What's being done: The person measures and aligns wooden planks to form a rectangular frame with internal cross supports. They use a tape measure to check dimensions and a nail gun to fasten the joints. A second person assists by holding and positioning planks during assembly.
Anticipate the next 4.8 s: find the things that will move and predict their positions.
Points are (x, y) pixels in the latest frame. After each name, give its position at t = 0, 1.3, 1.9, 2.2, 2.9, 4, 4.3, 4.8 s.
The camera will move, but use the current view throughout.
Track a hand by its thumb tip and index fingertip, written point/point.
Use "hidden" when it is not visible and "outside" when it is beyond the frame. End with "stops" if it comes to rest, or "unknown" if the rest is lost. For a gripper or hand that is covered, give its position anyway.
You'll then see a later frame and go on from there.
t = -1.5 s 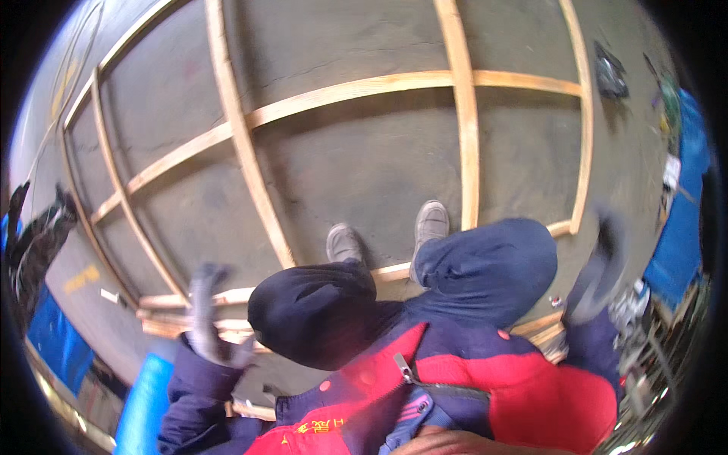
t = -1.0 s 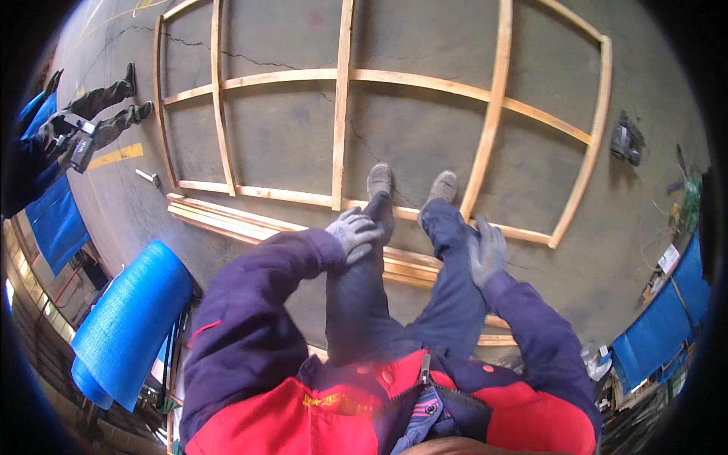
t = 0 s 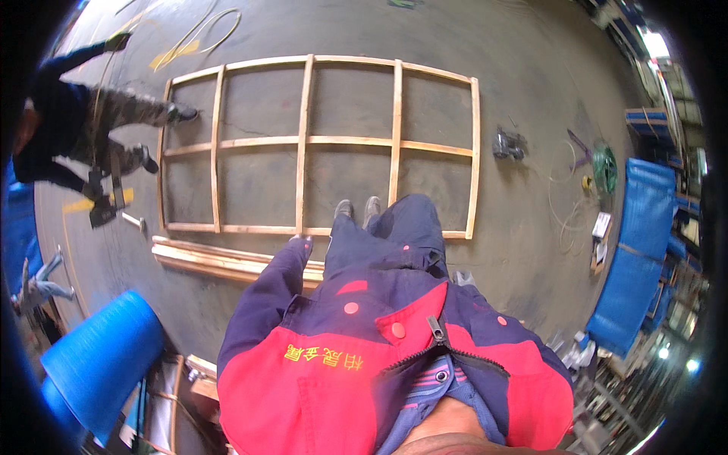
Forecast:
black pneumatic nail gun: (508, 146) (508, 146) (508, 146) (508, 146) (489, 81) (486, 82) (500, 99) (448, 53)
left hand: (309, 236)/(303, 238) (407, 134)/(400, 129) (408, 94)/(393, 88) (399, 84)/(381, 73) (393, 76)/(381, 66) (397, 72)/(392, 62) (400, 71)/(394, 62) (402, 120)/(384, 112)
right hand: (454, 270)/(456, 271) (522, 215)/(526, 218) (511, 167)/(517, 167) (499, 151)/(511, 148) (483, 89)/(480, 89) (483, 93)/(480, 92) (494, 103)/(496, 105) (451, 59)/(449, 59)

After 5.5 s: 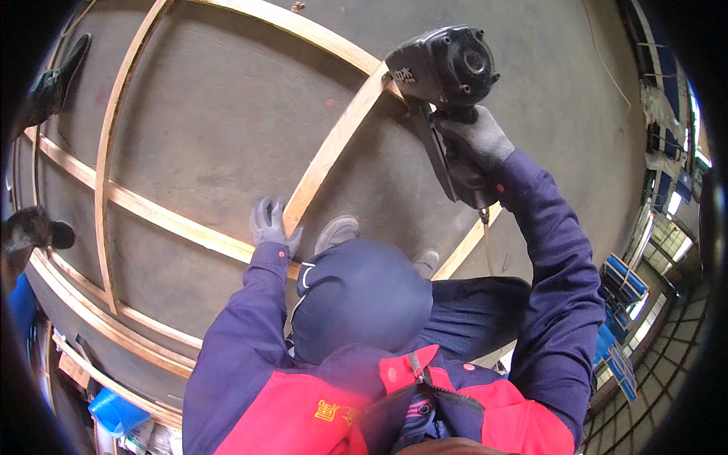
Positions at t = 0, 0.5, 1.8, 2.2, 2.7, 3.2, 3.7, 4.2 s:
black pneumatic nail gun: (446, 97) (449, 95) (526, 260) (538, 310) (484, 380) (228, 382) (215, 377) (214, 369)
left hand: (298, 227)/(279, 200) (298, 229)/(281, 203) (310, 309)/(273, 293) outside (315, 447)/(301, 435) (337, 421)/(328, 409) (283, 413)/(279, 400) (252, 339)/(242, 342)
right hand: (439, 123)/(441, 127) (442, 118)/(439, 116) (518, 291)/(517, 281) (533, 336)/(539, 326) (481, 402)/(489, 401) (246, 396)/(243, 381) (224, 381)/(224, 374) (231, 379)/(227, 371)

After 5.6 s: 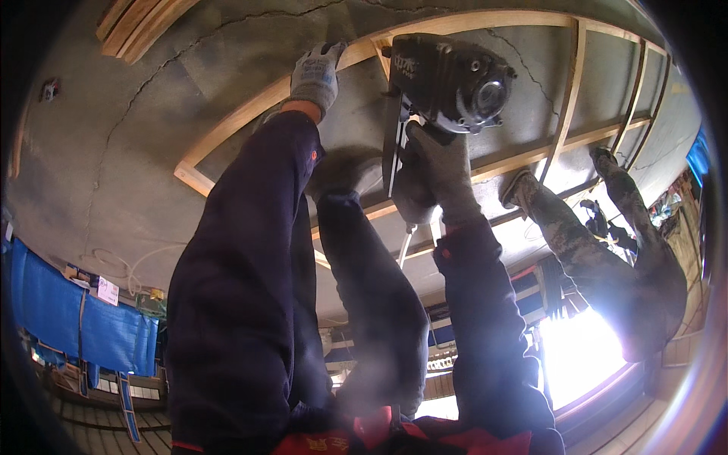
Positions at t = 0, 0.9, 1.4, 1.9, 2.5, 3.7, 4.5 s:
black pneumatic nail gun: (438, 105) (429, 128) (428, 264) (417, 239) (419, 240) (392, 270) (584, 154)
left hand: (333, 74)/(339, 42) (355, 264)/(355, 245) (354, 271)/(357, 250) (370, 277)/(375, 255) (373, 271)/(380, 249) (289, 297)/(295, 259) (508, 250)/(495, 227)
right hand: (409, 130)/(415, 121) (407, 159)/(402, 149) (419, 263)/(414, 263) (407, 237)/(403, 237) (410, 236)/(407, 235) (382, 277)/(376, 274) (581, 157)/(569, 153)

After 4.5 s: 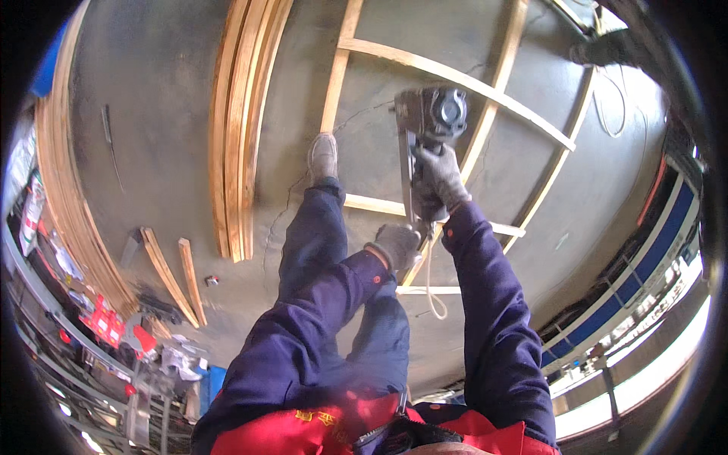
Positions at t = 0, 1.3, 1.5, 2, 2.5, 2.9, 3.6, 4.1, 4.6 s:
black pneumatic nail gun: (430, 134) (378, 49) (373, 47) (357, 41) (492, 110) (525, 125) (521, 125) (523, 117) (527, 147)
left hand: (420, 253)/(408, 244) (452, 201)/(438, 202) (439, 203)/(428, 202) (407, 206)/(398, 199) (431, 221)/(419, 208) (442, 226)/(429, 214) (451, 220)/(437, 208) (443, 212)/(432, 200) (397, 231)/(392, 216)
right hand: (417, 150)/(417, 152) (366, 68)/(372, 69) (359, 66)/(366, 68) (348, 64)/(356, 71) (477, 112)/(475, 117) (516, 126)/(516, 129) (501, 131)/(501, 128) (510, 119)/(510, 121) (517, 159)/(512, 162)

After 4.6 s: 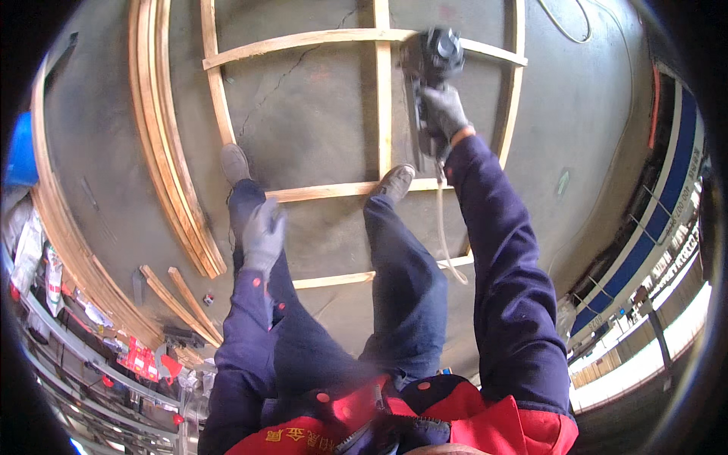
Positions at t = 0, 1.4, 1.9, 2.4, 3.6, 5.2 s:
black pneumatic nail gun: (431, 73) (401, 363) (378, 372) (406, 346) (452, 296) (446, 283)
silver strip of nails: hidden (427, 297) (427, 297) (427, 297) (459, 286) (433, 287)
left hand: (280, 217)/(272, 203) (309, 362)/(299, 359) (426, 309)/(426, 296) (335, 339)/(326, 330) (455, 293)/(461, 287) (413, 293)/(418, 293)
right hand: (421, 91)/(421, 97) (391, 372)/(393, 370) (372, 380)/(373, 381) (402, 350)/(402, 351) (452, 300)/(447, 296) (440, 292)/(438, 288)

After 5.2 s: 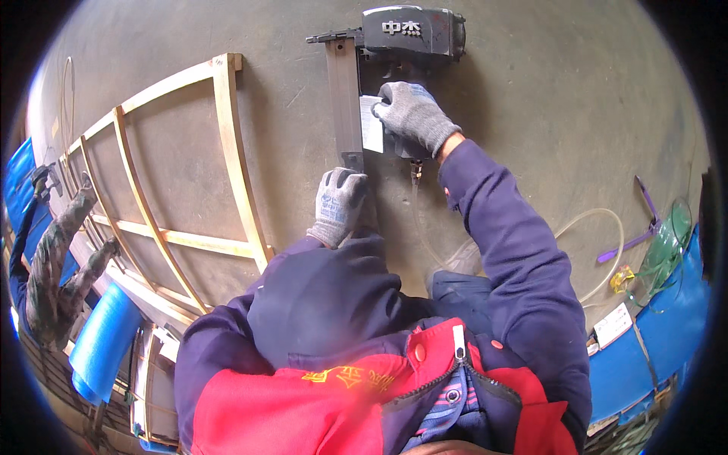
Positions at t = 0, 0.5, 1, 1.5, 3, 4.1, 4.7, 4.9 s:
black pneumatic nail gun: (396, 68) (389, 60) (388, 54) (469, 60) (594, 181) (586, 192) stops
silver strip of nails: (372, 123) (343, 118) (339, 67) (423, 70) hidden hidden hidden hidden
left hand: (360, 192)/(364, 178) (357, 189)/(363, 175) (353, 144)/(345, 119) (323, 174)/(293, 146) (264, 212)/(243, 212) (344, 441)/(335, 432) (364, 430)/(363, 419) (361, 428)/(361, 420)
right hand: (377, 109)/(384, 105) (345, 105)/(360, 101) (403, 91)/(421, 90) (485, 96)/(481, 100) (590, 191)/(599, 198) (595, 342)/(599, 325) unknown

